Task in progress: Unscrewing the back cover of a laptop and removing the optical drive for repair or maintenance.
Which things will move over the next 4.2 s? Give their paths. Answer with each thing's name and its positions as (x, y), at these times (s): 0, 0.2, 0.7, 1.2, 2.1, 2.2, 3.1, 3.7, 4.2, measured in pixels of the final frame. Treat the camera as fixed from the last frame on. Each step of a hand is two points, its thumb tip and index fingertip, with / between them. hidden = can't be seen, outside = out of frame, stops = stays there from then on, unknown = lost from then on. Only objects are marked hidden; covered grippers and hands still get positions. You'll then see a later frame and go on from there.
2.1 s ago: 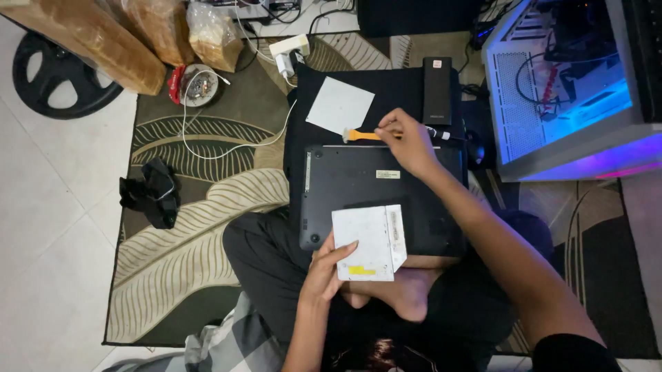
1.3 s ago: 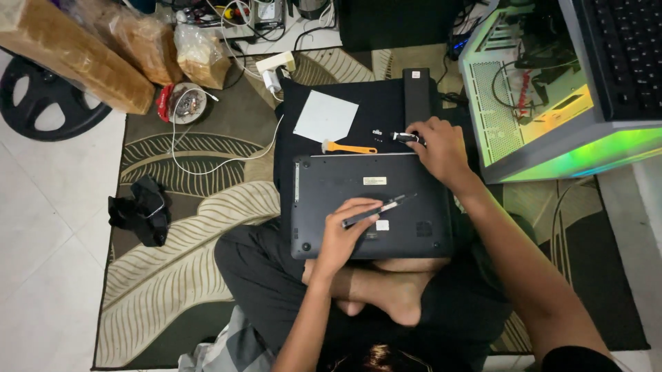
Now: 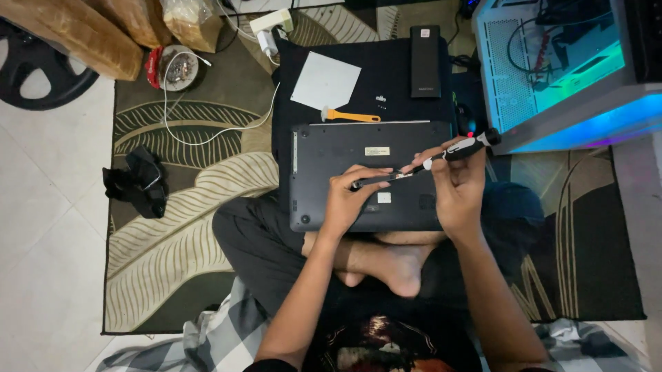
black and white screwdriver: (457, 150) (460, 148) (462, 148) (461, 151) (460, 148) (460, 148) (466, 147) (462, 147) (491, 146)
right hand: (443, 157)/(447, 145) (444, 155)/(446, 143) (443, 157)/(448, 145) (441, 159)/(447, 148) (442, 155)/(446, 145) (439, 157)/(445, 146) (450, 153)/(452, 144) (446, 153)/(448, 142) (471, 150)/(472, 141)

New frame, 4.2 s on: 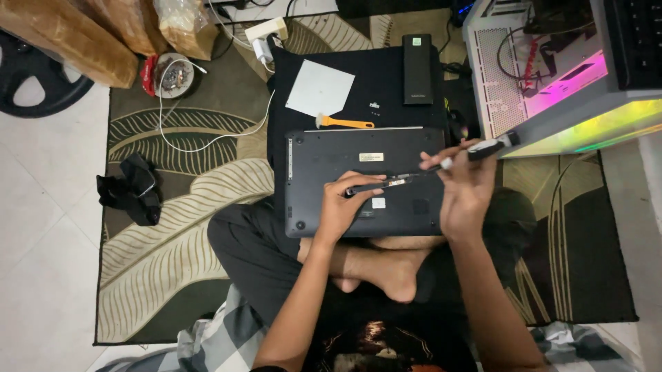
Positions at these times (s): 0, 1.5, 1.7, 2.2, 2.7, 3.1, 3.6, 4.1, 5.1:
black and white screwdriver: (480, 151) (403, 173) (404, 173) (406, 173) (411, 137) (352, 197) (356, 199) (329, 192) (318, 184)
left hand: (383, 189)/(383, 181) (366, 209)/(360, 163) (361, 202)/(360, 163) (367, 191)/(361, 162) (370, 202)/(361, 163) (362, 193)/(357, 183) (371, 205)/(361, 197) (351, 188)/(344, 183) (309, 166)/(330, 183)
right hand: (461, 155)/(462, 146) (389, 190)/(407, 182) (391, 190)/(407, 182) (387, 189)/(406, 183) (411, 151)/(413, 134) (370, 207)/(361, 190) (388, 188)/(381, 189) (407, 115)/(405, 112) (422, 65)/(440, 66)

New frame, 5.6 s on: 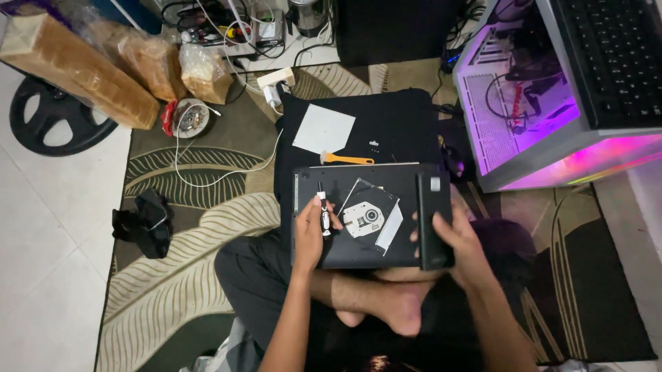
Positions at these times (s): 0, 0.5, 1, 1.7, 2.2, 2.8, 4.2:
black and white screwdriver: (324, 215) (319, 213) (369, 267) (360, 295) (356, 295) (357, 293) (353, 279)
black screwdriver bit case: (432, 219) (432, 265) (419, 277) (415, 263) (411, 258) (409, 257) (396, 265)
left hand: (316, 197)/(335, 213) (307, 196)/(330, 207) (370, 271)/(388, 261) (390, 305)/(364, 309) (387, 304)/(361, 307) (387, 301)/(363, 306) (383, 284)/(359, 288)
right hand: (435, 215)/(433, 202) (429, 253)/(448, 225) (437, 250)/(439, 234) (458, 200)/(436, 203) (443, 224)/(449, 207) (436, 226)/(440, 208) (448, 229)/(434, 237)

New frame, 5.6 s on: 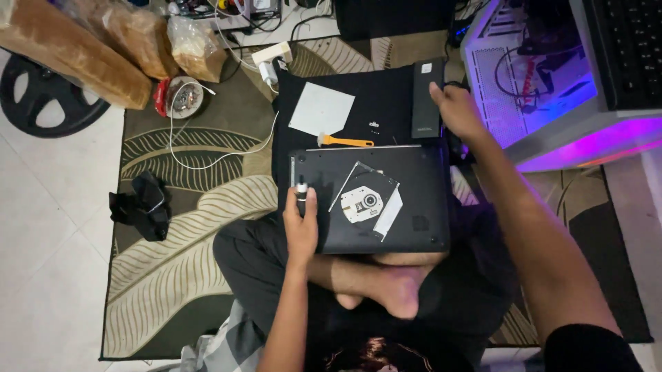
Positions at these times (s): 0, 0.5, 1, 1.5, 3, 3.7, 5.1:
black and white screwdriver: (301, 198) (309, 192) (321, 193) (346, 179) (351, 183) (349, 184) (417, 165)
black screwdriver bit case: (426, 99) (411, 103) stops
left hand: (310, 188)/(310, 198) (306, 191)/(317, 186) (330, 185)/(333, 178) (360, 182)/(363, 170) (365, 185)/(369, 174) (365, 189)/(365, 171) (378, 205)/(366, 163)
right hand: (431, 86)/(439, 112) (412, 93)/(430, 97) (413, 161)/(412, 143) (388, 174)/(383, 165) (386, 179)/(377, 176) (381, 182)/(380, 179) (396, 178)/(447, 144)

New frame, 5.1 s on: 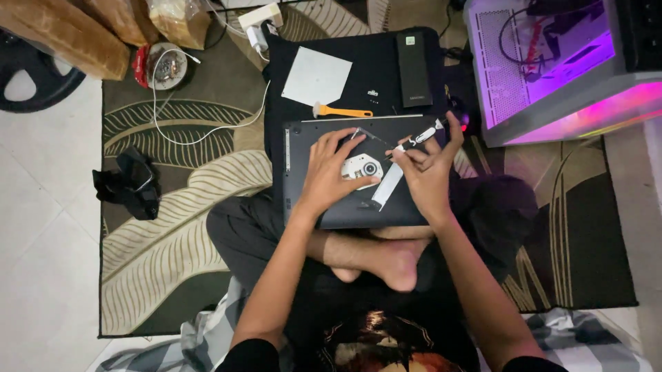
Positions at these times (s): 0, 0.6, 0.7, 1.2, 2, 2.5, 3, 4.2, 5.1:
silver and black optical drive: (370, 170) (358, 167) (357, 168) (358, 169) (366, 166) (367, 163) (374, 166) (396, 165) (381, 170)
black and white screwdriver: (420, 137) (376, 135) (374, 137) (364, 131) (412, 141) (413, 144) (410, 140) stops
left hand: (378, 180)/(366, 136) (370, 183)/(352, 139) (370, 182)/(351, 139) (370, 184)/(354, 144) (376, 190)/(353, 153) (405, 205)/(355, 144) (396, 212)/(353, 157) (266, 167)/(315, 127) (277, 162)/(331, 120)
right hand: (398, 152)/(453, 115) (365, 152)/(390, 108) (363, 154)/(385, 110) (359, 150)/(370, 100) (408, 156)/(407, 116) (414, 148)/(420, 126) (392, 177)/(393, 158) (405, 169)/(398, 150) (387, 198)/(408, 178)

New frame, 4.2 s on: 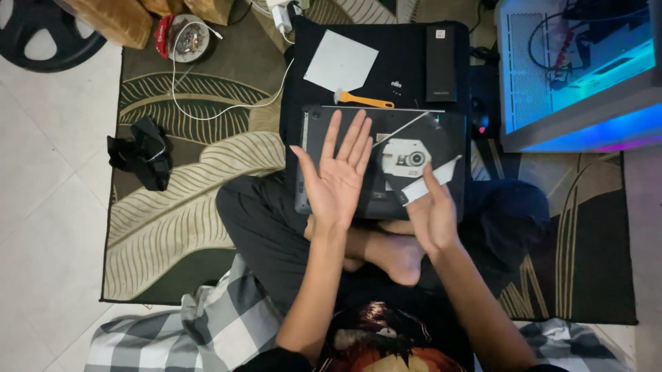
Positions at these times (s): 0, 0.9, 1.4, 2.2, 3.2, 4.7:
silver and black optical drive: (416, 159) (399, 162) (389, 164) stops
left hand: (289, 147)/(340, 111) (300, 142)/(358, 105) (309, 141)/(368, 104) (434, 188)/(439, 140) (369, 156)/(354, 138) (369, 156)/(351, 146)
right hand: (425, 163)/(420, 143) (405, 191)/(425, 173) (413, 206)/(422, 181) (411, 120)/(380, 109) (388, 110)/(374, 99) (374, 127)/(377, 124)

